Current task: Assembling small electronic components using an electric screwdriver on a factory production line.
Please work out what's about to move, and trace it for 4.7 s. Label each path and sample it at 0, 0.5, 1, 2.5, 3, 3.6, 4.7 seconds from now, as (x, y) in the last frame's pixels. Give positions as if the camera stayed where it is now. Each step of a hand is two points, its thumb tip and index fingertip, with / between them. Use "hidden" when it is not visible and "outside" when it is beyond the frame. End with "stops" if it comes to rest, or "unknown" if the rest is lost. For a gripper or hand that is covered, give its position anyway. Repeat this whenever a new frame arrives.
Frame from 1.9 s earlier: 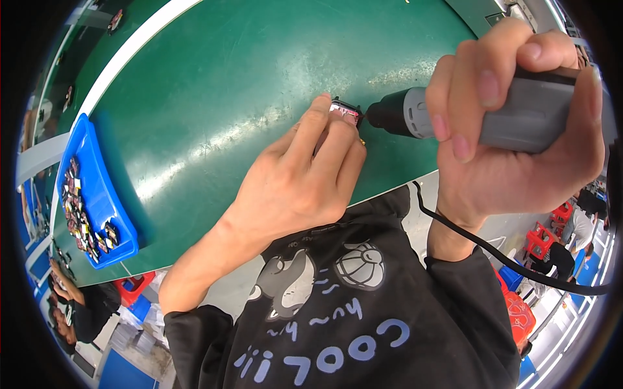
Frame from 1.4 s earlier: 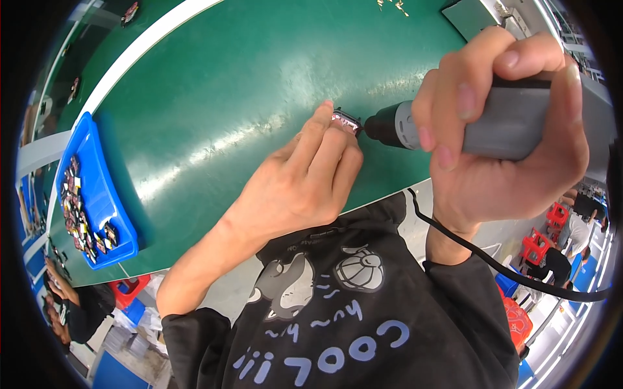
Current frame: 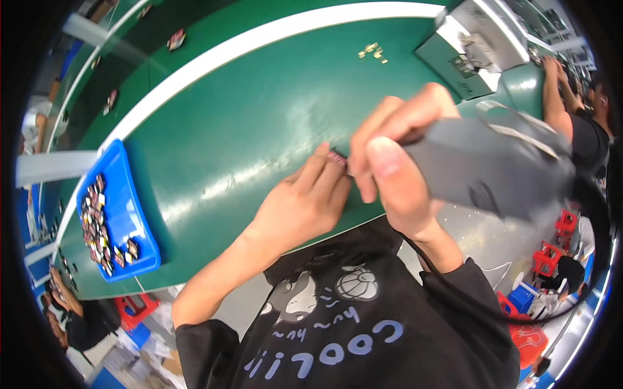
grey electric screwdriver: (467, 165) (569, 60) (528, 33) (410, 130) (395, 125) (470, 146) (489, 153)
small black and pink electronic module: (336, 159) outside stops
small black and pink electronic module: (176, 40) (192, 33) (197, 31) (311, 166) (317, 166) (302, 96) (256, 15)
left hand: (327, 189)/(332, 176) (226, 20)/(220, 1) (200, 33)/(194, 17) (302, 187)/(305, 173) (305, 185)/(306, 172) (285, 112)/(292, 96) (369, 49)/(380, 45)

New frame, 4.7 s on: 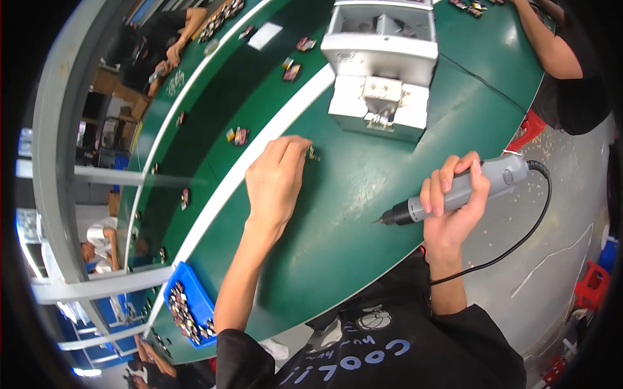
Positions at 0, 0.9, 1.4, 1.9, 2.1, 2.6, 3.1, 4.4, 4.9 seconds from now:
grey electric screwdriver: (458, 192) (484, 160) (482, 156) (481, 171) (481, 170) (479, 167) (478, 164) (481, 166) (484, 172)
left hand: (301, 156)/(305, 148) (379, 78)/(345, 53) (372, 84)/(354, 63) (341, 83)/(344, 59) (347, 95)/(347, 71) (338, 76)/(338, 49) (251, 80)/(236, 81) (346, 99)/(348, 69) (314, 74)/(289, 47)
right hand: (479, 164)/(461, 171) (488, 160)/(469, 171) (487, 155)/(470, 167) (488, 167)/(469, 177) (487, 168)/(469, 177) (488, 166)/(470, 174) (486, 160)/(467, 171) (489, 164)/(471, 174) (490, 172)/(471, 179)

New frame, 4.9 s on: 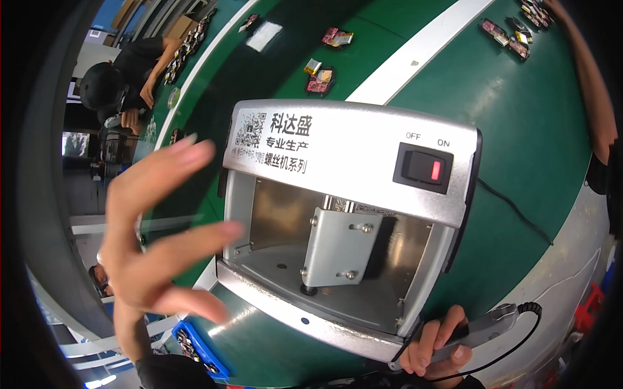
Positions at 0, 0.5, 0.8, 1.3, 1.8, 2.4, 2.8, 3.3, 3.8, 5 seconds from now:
grey electric screwdriver: (458, 337) (444, 331) (445, 329) hidden outside outside outside outside outside outside
small black and pink electronic module: (173, 260) (173, 260) (171, 277) (232, 373) (230, 367) (229, 360) (231, 358) (235, 358) (252, 354) (258, 351)
left hand: (224, 315)/(195, 227) (203, 252)/(180, 228) (202, 247)/(184, 227) (257, 346)/(245, 337) (256, 349)/(249, 340) (257, 348)/(248, 338) (258, 347)/(250, 337) (264, 343)/(259, 338) (273, 349)/(269, 346) (276, 351)/(271, 348)
right hand: (461, 347)/(442, 339) (478, 312)/(458, 316) (477, 305)/(458, 313) unknown

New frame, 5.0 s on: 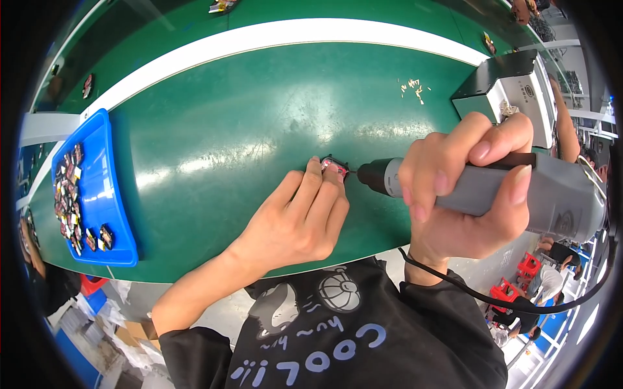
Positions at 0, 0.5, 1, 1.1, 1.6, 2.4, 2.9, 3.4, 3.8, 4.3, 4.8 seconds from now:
grey electric screwdriver: (482, 189) (476, 189) (475, 187) (476, 185) (478, 177) (477, 181) (474, 179) (474, 187) (478, 200) (590, 186) (578, 143)
small black and pink electronic module: (333, 170) (332, 169) (331, 169) (332, 169) (334, 168) (333, 170) (332, 170) (334, 169) (331, 172) (427, 12) (427, 12)
small black and pink electronic module: (88, 86) (88, 86) (88, 86) (88, 86) (88, 86) (88, 86) (88, 86) (88, 86) (88, 86) (252, 32) (343, 36)
left hand: (320, 190)/(329, 179) (320, 191)/(331, 176) (317, 192)/(330, 175) (316, 194)/(331, 176) (317, 191)/(330, 176) (324, 189)/(321, 184) (322, 191)/(326, 182) (325, 187)/(320, 187) (321, 197)/(320, 191) outside (328, 49)/(331, 27)
right hand: (534, 176)/(483, 153) (525, 176)/(474, 152) (530, 172)/(478, 152) (529, 166)/(477, 150) (528, 152)/(481, 144) (538, 159)/(488, 149) (530, 155)/(480, 144) (518, 161)/(474, 156) (444, 181)/(433, 167) unknown

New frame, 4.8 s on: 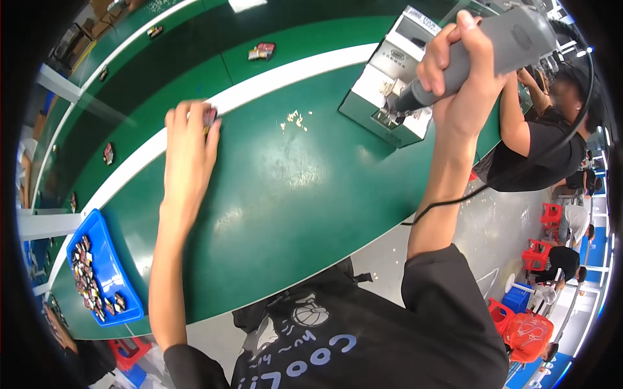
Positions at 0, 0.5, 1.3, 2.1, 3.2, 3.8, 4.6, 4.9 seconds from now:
grey electric screwdriver: (467, 64) (351, 208) (229, 216) (333, 212) (396, 164) (291, 215) (259, 224) (272, 218)
small black and pink electronic module: (208, 117) (223, 227) (215, 231) (217, 221) (249, 64) stops
small black and pink electronic module: (108, 154) (108, 154) (108, 154) (108, 154) (228, 210) (234, 227) stops
left hand: (216, 124)/(209, 107) (228, 236)/(226, 232) (232, 240)/(229, 232) (225, 239)/(224, 233) (238, 226)/(236, 209) (243, 241)/(243, 234) stops
right hand: (470, 21)/(455, 36) (419, 160)/(352, 173) (222, 180)/(212, 191) (414, 190)/(337, 180) (445, 121)/(395, 125) (321, 171)/(273, 184) (256, 198)/(243, 199) (242, 195)/(244, 197)

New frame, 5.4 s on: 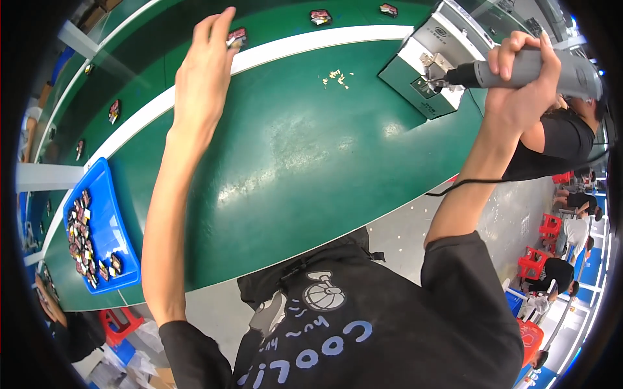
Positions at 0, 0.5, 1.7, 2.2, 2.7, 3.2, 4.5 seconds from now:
grey electric screwdriver: (521, 72) (483, 41) (524, 84) (498, 52) (485, 107) (462, 142) (359, 140)
small black and pink electronic module: (237, 38) (327, 11) (327, 11) (327, 11) hidden hidden hidden
small black and pink electronic module: (116, 264) (113, 267) (108, 219) (278, 173) (288, 168) (284, 169) (297, 181)
left hand: (236, 56)/(238, 24) (105, 252)/(92, 250) (114, 229)/(99, 208) (272, 206)/(277, 171) (294, 196)/(300, 177) (279, 193)/(288, 171) (287, 200)/(293, 184)
right hand: (547, 52)/(526, 41) (497, 8)/(486, 17) (547, 63)/(526, 57) (507, 14)/(493, 27) (536, 85)/(507, 73) (540, 136)/(502, 113) (385, 104)/(350, 116)

